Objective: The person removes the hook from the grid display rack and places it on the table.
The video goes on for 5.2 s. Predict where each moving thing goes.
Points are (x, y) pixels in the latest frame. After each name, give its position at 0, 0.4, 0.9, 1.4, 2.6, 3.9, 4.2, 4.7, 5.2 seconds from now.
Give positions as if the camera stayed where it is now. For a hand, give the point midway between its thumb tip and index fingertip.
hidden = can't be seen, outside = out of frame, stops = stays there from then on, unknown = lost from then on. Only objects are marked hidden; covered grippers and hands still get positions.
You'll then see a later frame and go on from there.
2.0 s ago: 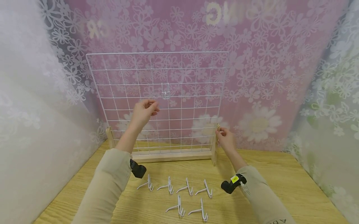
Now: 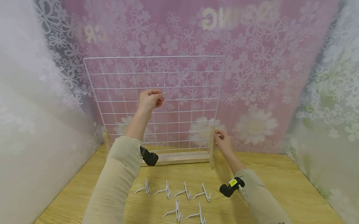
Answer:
white wire hook: (161, 93) (158, 102) (159, 117) (156, 130) (157, 161) (155, 190) (156, 197) (156, 204) (157, 206)
left hand: (166, 94) (163, 103) (162, 117) (160, 130) (158, 163) (154, 191) (155, 196) (155, 202) (157, 204)

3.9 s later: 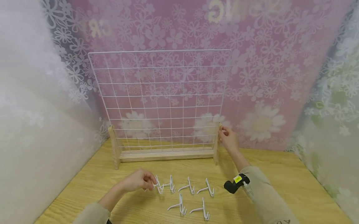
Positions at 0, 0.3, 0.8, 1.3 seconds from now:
white wire hook: (159, 185) (160, 192) (160, 199) (161, 201)
left hand: (158, 186) (159, 191) (159, 197) (161, 199)

